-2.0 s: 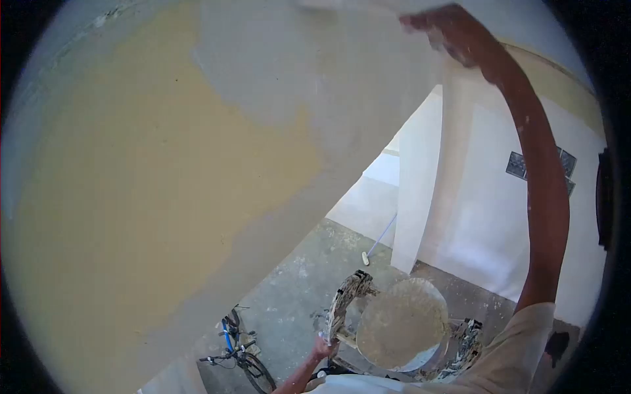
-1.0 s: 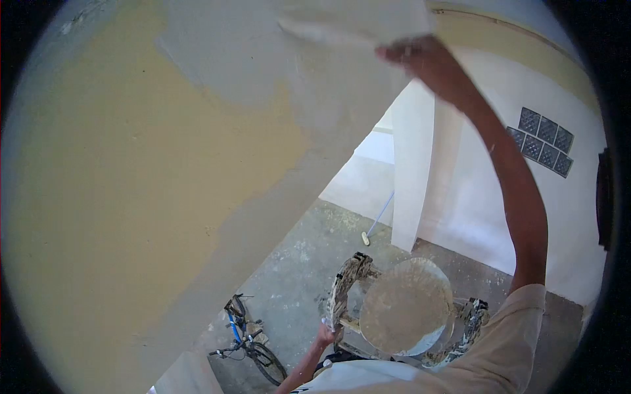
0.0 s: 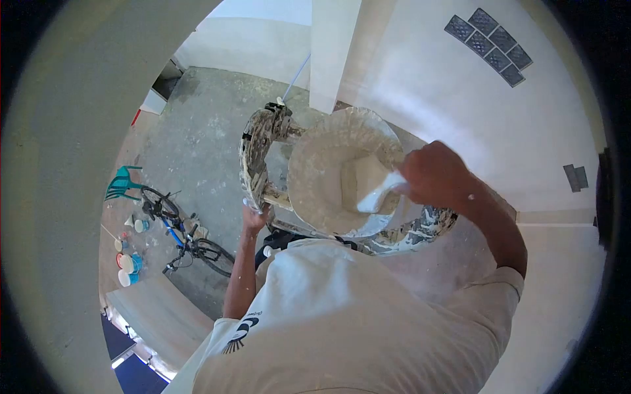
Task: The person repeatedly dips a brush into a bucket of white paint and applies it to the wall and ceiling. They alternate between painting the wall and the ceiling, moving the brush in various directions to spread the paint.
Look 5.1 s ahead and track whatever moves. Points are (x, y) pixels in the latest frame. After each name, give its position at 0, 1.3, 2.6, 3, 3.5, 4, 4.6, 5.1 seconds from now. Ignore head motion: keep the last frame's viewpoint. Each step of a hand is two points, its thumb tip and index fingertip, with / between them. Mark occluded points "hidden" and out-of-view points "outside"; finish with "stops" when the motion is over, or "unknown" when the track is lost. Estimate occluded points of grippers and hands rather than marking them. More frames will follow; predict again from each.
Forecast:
wide paintbrush: (375, 183) (415, 177) hidden hidden hidden outside hidden hidden
right hand: (406, 191)/(415, 174) (470, 193)/(477, 192) unknown

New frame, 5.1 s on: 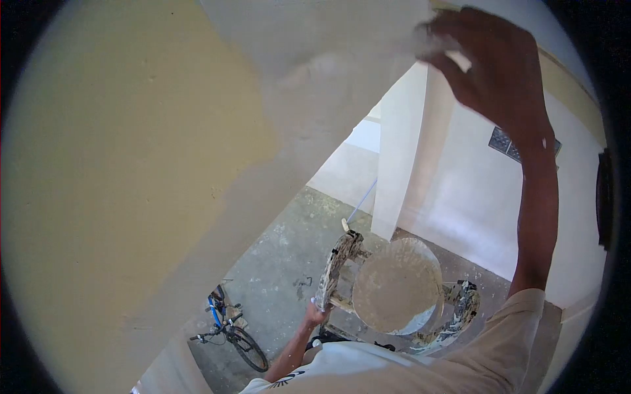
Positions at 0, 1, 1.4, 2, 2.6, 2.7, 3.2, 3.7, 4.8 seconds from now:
wide paintbrush: (360, 61) outside (311, 8) outside (395, 92) (403, 52) outside hidden (360, 108)

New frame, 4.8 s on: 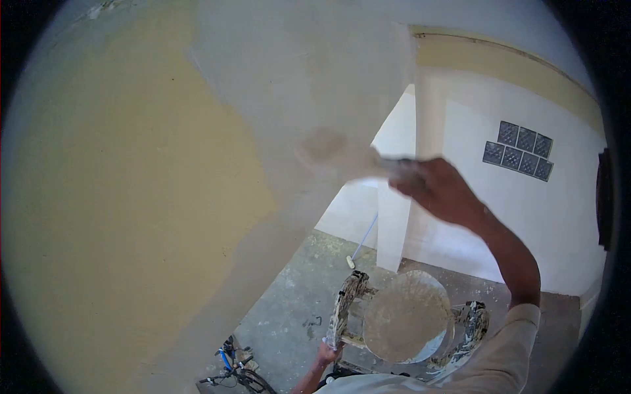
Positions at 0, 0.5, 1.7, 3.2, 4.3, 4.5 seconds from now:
wide paintbrush: (353, 161) hidden (332, 243) (343, 40) (365, 153) (386, 170)
right hand: (401, 185)/(399, 161) (365, 25)/(371, 17) (369, 276)/(365, 251) (404, 72)/(404, 47) (398, 177)/(390, 159) (417, 197)/(412, 180)

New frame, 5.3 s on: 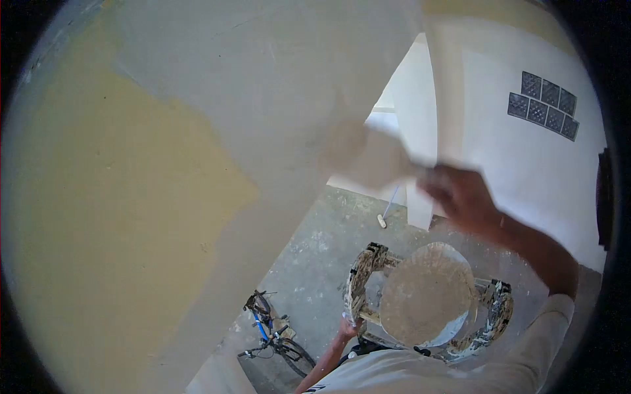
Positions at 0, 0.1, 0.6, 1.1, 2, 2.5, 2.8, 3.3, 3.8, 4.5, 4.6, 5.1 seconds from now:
wide paintbrush: (380, 161) (368, 81) (376, 166) outside (387, 159) (385, 164) (383, 166) (379, 177) (373, 190) (257, 72) (304, 169) (407, 243)
right hand: (424, 191)/(418, 165) (426, 121)/(422, 104) (418, 180)/(413, 162) (372, 39)/(379, 27) (424, 183)/(419, 161) unknown

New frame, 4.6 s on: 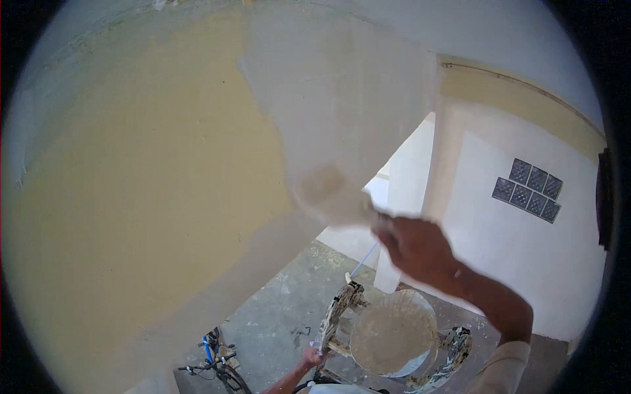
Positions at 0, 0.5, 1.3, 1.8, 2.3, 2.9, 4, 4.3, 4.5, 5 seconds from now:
wide paintbrush: (340, 200) (393, 273) (408, 261) (417, 253) (400, 115) (225, 183) (219, 41) (226, 138) (267, 249) (417, 327)
right hand: (385, 233)/(379, 211) (421, 298)/(426, 270) (434, 292)/(431, 291) (440, 282)/(434, 291) (430, 185)/(437, 148) (279, 241)/(265, 194) (271, 79)/(280, 40) (288, 204)/(280, 158) (329, 303)/(315, 264) (443, 341)/(449, 327)

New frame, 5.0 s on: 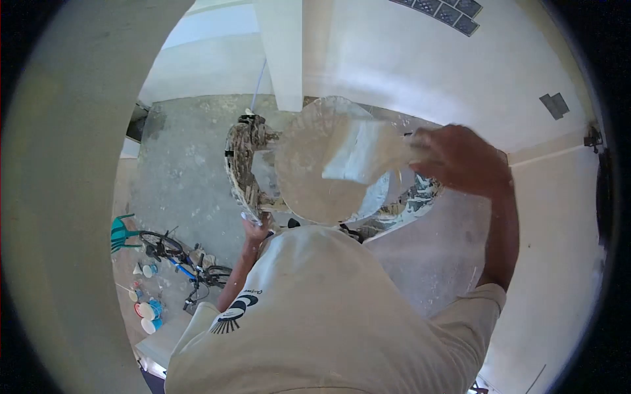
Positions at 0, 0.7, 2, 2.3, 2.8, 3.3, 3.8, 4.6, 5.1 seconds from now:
wide paintbrush: (370, 151) (356, 170) (360, 163) (366, 164) (373, 140) outside hidden hidden hidden
left hand: (267, 213)/(260, 199) (267, 213)/(260, 201) (262, 213)/(257, 199) (189, 158)/(183, 142) (220, 173)/(213, 159) (268, 207)/(262, 192) stops
right hand: (421, 166)/(420, 143) (386, 180)/(392, 169) (422, 174)/(416, 154) (417, 177)/(429, 160) (435, 167)/(436, 152) (505, 134)/(466, 127) unknown

